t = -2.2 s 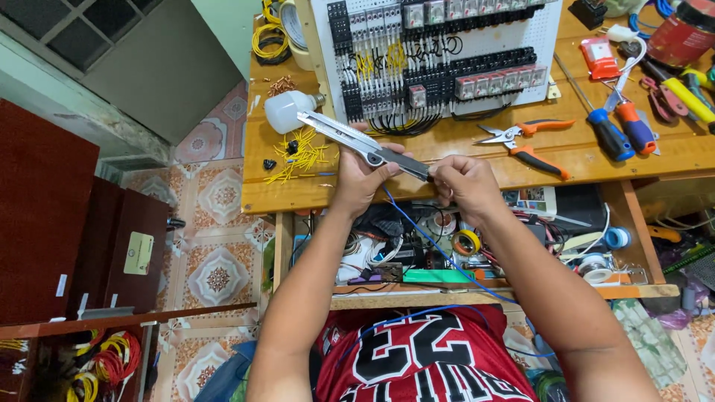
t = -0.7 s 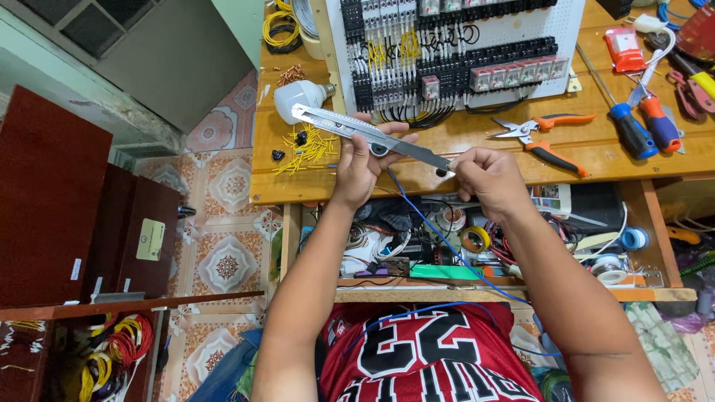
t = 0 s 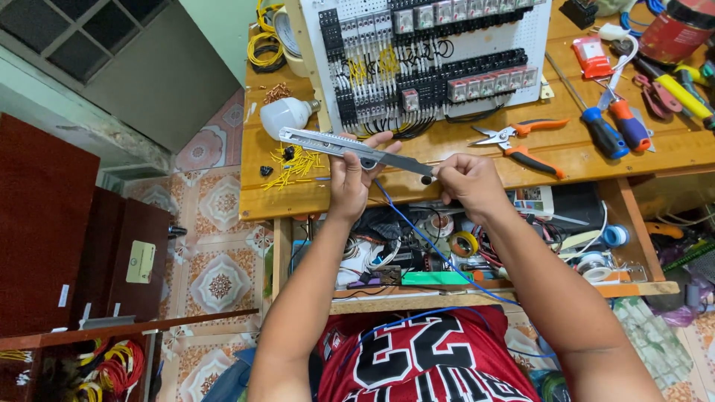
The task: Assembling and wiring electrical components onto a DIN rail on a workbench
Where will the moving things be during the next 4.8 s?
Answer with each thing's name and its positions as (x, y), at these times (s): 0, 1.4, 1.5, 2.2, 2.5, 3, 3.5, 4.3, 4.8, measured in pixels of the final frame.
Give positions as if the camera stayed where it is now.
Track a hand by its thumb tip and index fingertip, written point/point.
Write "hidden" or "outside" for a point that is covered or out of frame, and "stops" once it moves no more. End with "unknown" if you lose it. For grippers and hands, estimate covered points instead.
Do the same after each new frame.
silver utility knife: (333, 144) (333, 152) (333, 152) (335, 151) (335, 155) (332, 151) (345, 155) (358, 152) (353, 147)
black snap-off blade: (406, 164) (407, 165) (407, 165) (414, 161) (414, 163) (415, 162) (437, 128) (413, 140) (410, 140)
left hand: (347, 154)/(355, 139) (343, 153)/(357, 146) (343, 152)/(357, 146) (354, 154)/(362, 140) (355, 161)/(363, 144) (348, 160)/(357, 141) (368, 163)/(373, 143) (381, 157)/(381, 146) (391, 159)/(366, 138)
right hand: (439, 174)/(434, 171) (436, 171)/(436, 171) (436, 171)/(436, 170) (440, 167)/(439, 167) (442, 170)/(441, 171) (442, 169)/(441, 170) (459, 145)/(457, 147) (441, 150)/(440, 150) (439, 154)/(437, 154)

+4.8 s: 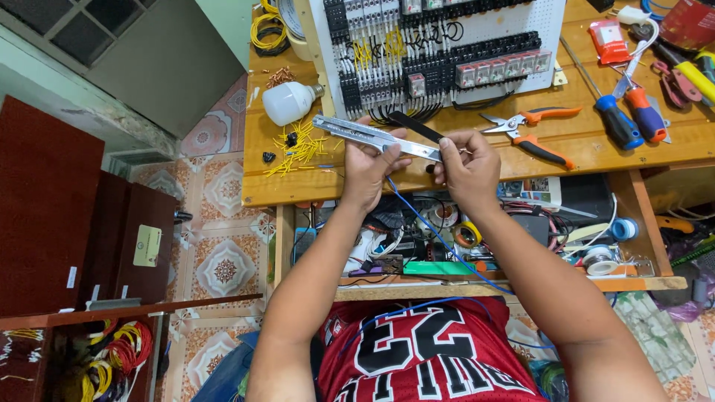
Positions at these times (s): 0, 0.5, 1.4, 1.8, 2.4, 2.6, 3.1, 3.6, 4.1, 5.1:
silver utility knife: (357, 133) (386, 144) (398, 200) (393, 199) (388, 211) (384, 211) (382, 214) stops
black snap-off blade: (417, 126) (448, 111) (419, 114) (404, 117) (435, 153) (438, 150) (431, 157) stops
silver metal blade holder strip: (420, 151) (453, 141) (416, 131) (402, 130) (427, 145) (428, 147) hidden hidden hidden (435, 146)
left hand: (396, 146)/(372, 124) (335, 129)/(395, 130) (416, 150)/(429, 167) (405, 146)/(428, 150) (404, 153)/(421, 170) (398, 152)/(426, 165) (399, 153)/(429, 163) (417, 173)/(422, 176) stops
right hand: (445, 142)/(444, 141) (477, 124)/(475, 123) (408, 94)/(412, 98) (436, 102)/(441, 106) (467, 134)/(469, 134) (470, 128)/(474, 128) (464, 131)/(458, 135) (456, 134)/(453, 134) (451, 139)/(447, 137) (455, 143)/(450, 140)

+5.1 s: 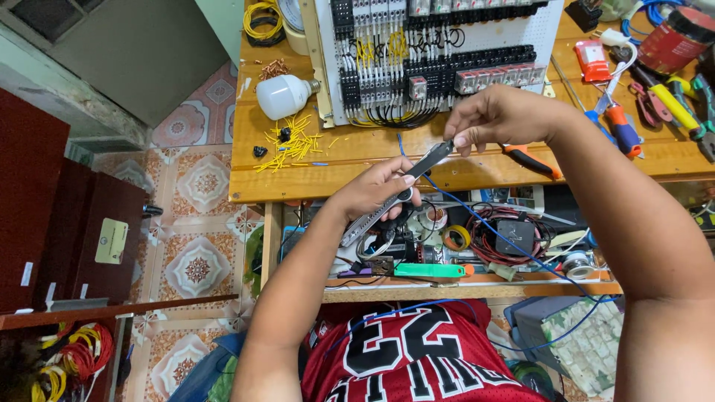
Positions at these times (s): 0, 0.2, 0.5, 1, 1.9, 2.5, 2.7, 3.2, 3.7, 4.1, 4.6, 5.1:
silver metal blade holder strip: (435, 150) hidden hidden hidden (423, 154) (424, 157) hidden hidden hidden (433, 166) (428, 168) (426, 169)
left hand: (412, 179)/(416, 182) (413, 181)/(417, 182) (413, 183)/(418, 183) (413, 181)/(420, 182) (401, 169)/(418, 164) (392, 158)/(420, 164) (390, 157)/(420, 164) (391, 157)/(420, 165) stops
right hand: (454, 148)/(449, 145) (457, 151)/(453, 149) (456, 147)/(450, 147) (461, 144)/(457, 147) (474, 134)/(467, 139) (469, 134)/(461, 139) (470, 134)/(462, 140) (466, 133)/(460, 138) (466, 133)/(457, 136) (463, 132)/(457, 136) (454, 138)/(446, 142) (453, 139)/(446, 143)

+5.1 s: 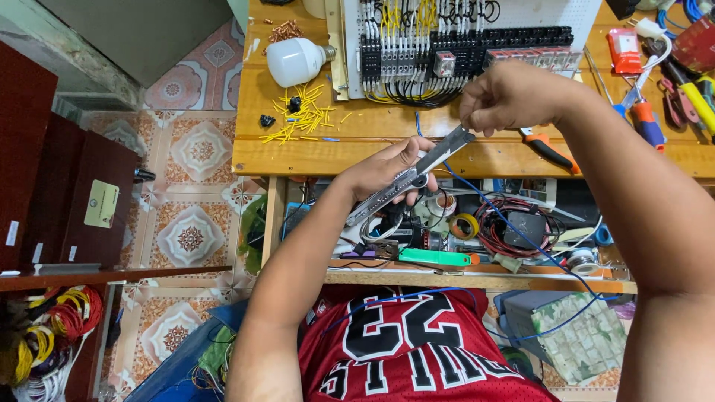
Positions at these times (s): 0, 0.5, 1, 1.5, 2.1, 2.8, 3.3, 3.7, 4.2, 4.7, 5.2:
silver utility knife: (383, 195) (385, 196) (385, 198) (391, 193) (396, 145) (373, 150) (366, 149) (366, 145) (361, 137) (377, 126) (389, 123)
black snap-off blade: (442, 148) (447, 151) (453, 154) (433, 101) (448, 80) (452, 91) (461, 94) (461, 96) (467, 112) (450, 130) (450, 134)
silver metal blade holder strip: (448, 153) (470, 160) (482, 172) (499, 182) (538, 138) (521, 151) (525, 157) (523, 157) stops
left hand: (416, 143)/(439, 153) (427, 155)/(440, 164) (431, 168)/(442, 174) (439, 170)/(441, 173) (433, 163)/(433, 133) (415, 166)/(412, 141) (407, 162)/(403, 139) (392, 166)/(389, 133) (374, 155)/(368, 127) (398, 140)/(386, 121) (409, 129)/(399, 119)
right hand: (478, 124)/(469, 127) (481, 125)/(472, 126) (484, 136)/(478, 138) (465, 114)/(466, 113) (479, 94)/(481, 94) (480, 104)/(484, 106) (491, 107)/(494, 109) (492, 108)/(494, 109) (498, 119)/(501, 117) (487, 133)/(490, 129) (478, 136)/(480, 137)

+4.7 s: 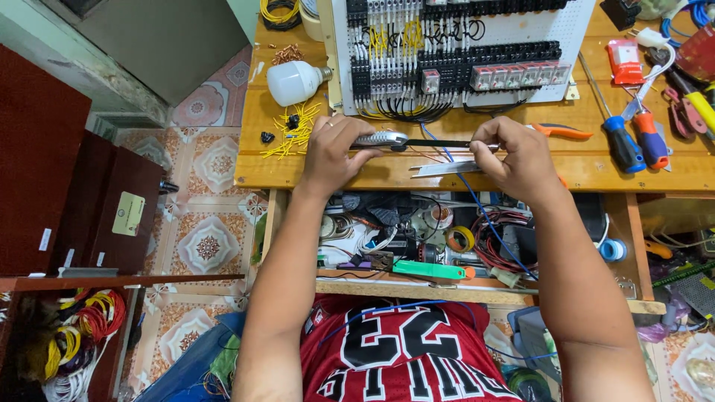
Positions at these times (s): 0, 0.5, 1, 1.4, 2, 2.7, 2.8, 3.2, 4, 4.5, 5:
silver utility knife: (363, 140) (373, 137) (389, 144) (391, 148) (391, 147) (397, 147) (397, 148) (399, 146) (400, 148) (405, 153) (406, 150)
black snap-off blade: (438, 143) (437, 147) (427, 156) (424, 160) (425, 157) (425, 157) (425, 157) hidden hidden (428, 160) hidden
left hand: (384, 153)/(371, 135) (393, 143)/(382, 134) (404, 145)/(394, 142) (399, 141)/(393, 143) (397, 140)/(394, 145) (403, 145)/(403, 137) (403, 145)/(403, 137) (410, 150)/(407, 133) (414, 156)/(408, 136) (420, 167)/(417, 139) (420, 160)/(420, 133)
right hand: (474, 145)/(477, 141) (464, 148)/(466, 149) (441, 157)/(438, 154) (434, 161)/(435, 158) (433, 160)/(431, 157) (427, 163)/(429, 156) (426, 163)/(430, 158) (429, 155)/(431, 153) (429, 157)/(434, 156) (435, 157)/(441, 158) (438, 148)/(438, 152)

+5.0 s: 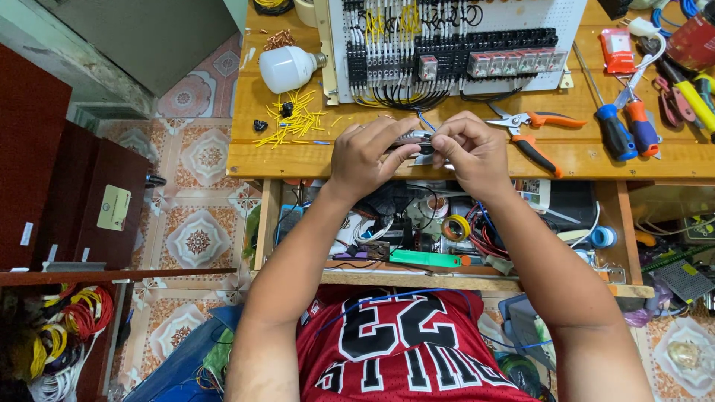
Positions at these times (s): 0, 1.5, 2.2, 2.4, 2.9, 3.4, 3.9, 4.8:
left hand: (419, 148)/(418, 121) (413, 148)/(411, 132) (414, 145)/(412, 129) (412, 148)/(409, 130) (401, 156)/(402, 133) (404, 152)/(404, 134) (408, 151)/(404, 131) (408, 145)/(405, 129)

